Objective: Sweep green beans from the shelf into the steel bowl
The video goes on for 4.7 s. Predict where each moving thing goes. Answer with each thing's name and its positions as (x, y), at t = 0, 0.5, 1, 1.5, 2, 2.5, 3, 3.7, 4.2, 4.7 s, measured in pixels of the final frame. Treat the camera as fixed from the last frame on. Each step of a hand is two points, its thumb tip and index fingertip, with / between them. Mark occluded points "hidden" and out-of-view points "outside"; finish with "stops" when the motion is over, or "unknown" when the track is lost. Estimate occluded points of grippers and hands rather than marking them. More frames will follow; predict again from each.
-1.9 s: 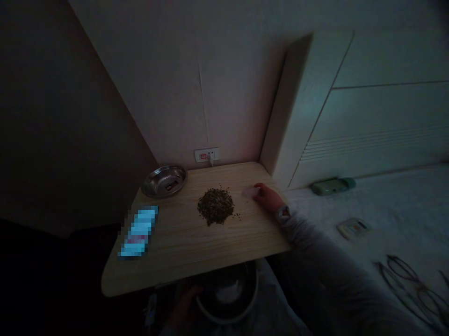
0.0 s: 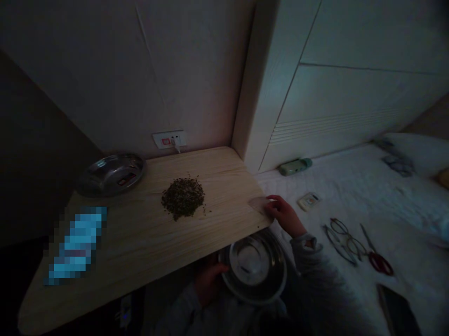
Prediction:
clear plastic protractor: (260, 204) (254, 219) (232, 213) (218, 201) (215, 212) (212, 225) (210, 239) (210, 250) (218, 201) (215, 203)
deep steel bowl: (253, 266) (260, 259) (235, 271) (208, 283) (211, 282) (210, 282) (211, 282) (212, 283) (209, 285) (208, 286)
left hand: (229, 268)/(233, 250) (238, 259)/(243, 255) unknown
right hand: (266, 207)/(265, 200) (262, 222)/(260, 215) (239, 215)/(236, 208) (224, 202)/(222, 196) (222, 211)/(219, 205) (219, 223)/(216, 216) (217, 235)/(213, 229) (216, 247)/(210, 240) (227, 203)/(223, 194) (225, 205)/(219, 196)

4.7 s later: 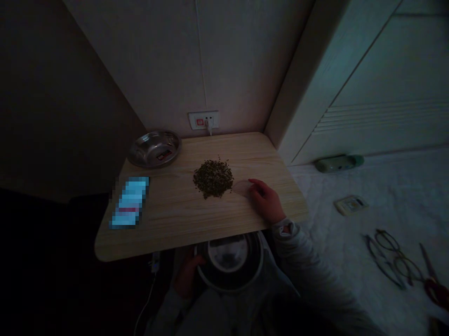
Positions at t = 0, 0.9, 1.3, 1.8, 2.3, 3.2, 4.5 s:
clear plastic protractor: (243, 188) (234, 202) (229, 221) (250, 219) (253, 186) (255, 189) (255, 189)
left hand: (206, 259)/(209, 239) (205, 259)/(207, 242) (204, 258)/(207, 242) (203, 259)/(207, 246) (201, 260)/(201, 256) (202, 260)/(206, 244) (199, 259)/(201, 251)
right hand: (253, 191)/(248, 182) (247, 203)/(237, 194) (239, 219)/(229, 213) (258, 203)/(250, 204) (267, 184)/(270, 176) unknown

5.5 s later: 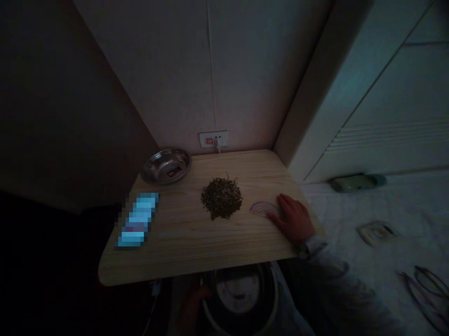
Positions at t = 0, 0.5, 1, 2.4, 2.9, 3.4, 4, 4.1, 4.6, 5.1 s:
clear plastic protractor: (264, 209) (269, 205) (268, 205) (271, 206) (263, 205) (262, 204) (262, 205) (264, 205) (242, 206) (239, 206)
right hand: (270, 213)/(275, 198) (277, 209)/(275, 200) (274, 212)/(275, 201) (279, 211)/(279, 202) (271, 207)/(269, 199) (271, 208)/(269, 199) (271, 209)/(271, 200) (273, 208)/(274, 200) (244, 213)/(242, 204) (242, 212)/(240, 203)

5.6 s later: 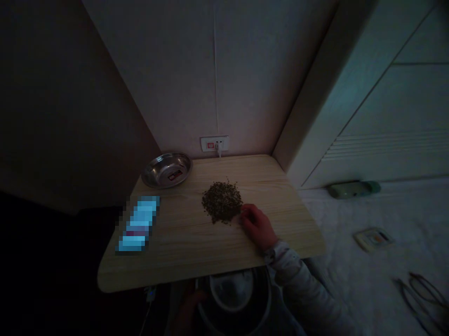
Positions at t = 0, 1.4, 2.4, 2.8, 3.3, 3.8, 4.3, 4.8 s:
clear plastic protractor: (239, 216) (228, 230) (225, 253) (225, 263) (234, 227) (243, 215) (238, 221) (238, 221)
left hand: (205, 292)/(207, 280) (207, 295)/(210, 271) (207, 297)/(211, 272) (206, 297)/(211, 275) (206, 297)/(209, 272) (206, 296)/(211, 275) stops
right hand: (244, 218)/(240, 210) (239, 231)/(234, 222) (236, 251)/(229, 243) (236, 262)/(228, 255) (245, 231)/(243, 222) (250, 217)/(248, 210) (249, 220)/(246, 214) (250, 222)/(246, 215)

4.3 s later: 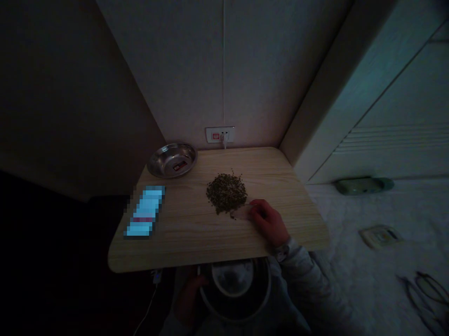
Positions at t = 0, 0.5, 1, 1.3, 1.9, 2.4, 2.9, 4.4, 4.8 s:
clear plastic protractor: (241, 213) (241, 213) (250, 208) (248, 211) (243, 213) (238, 217) (236, 226) (232, 233) (216, 246)
right hand: (253, 212)/(249, 206) (253, 214)/(249, 207) (257, 212)/(254, 204) (258, 212)/(254, 205) (252, 214)/(248, 207) (249, 217)/(244, 211) (246, 224)/(242, 217) (242, 237)/(239, 229) (227, 243)/(221, 236)

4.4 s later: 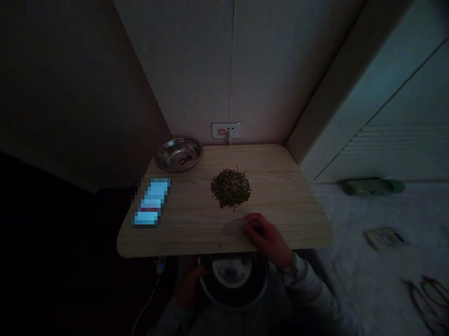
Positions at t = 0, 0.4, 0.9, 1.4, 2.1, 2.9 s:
clear plastic protractor: (235, 227) (219, 238) (228, 224) (252, 202) (242, 207) (231, 227)
right hand: (245, 231)/(241, 223) (230, 236)/(224, 229) (240, 225)/(236, 218) (257, 205)/(255, 199) (252, 208)/(249, 202) (242, 225)/(237, 219)

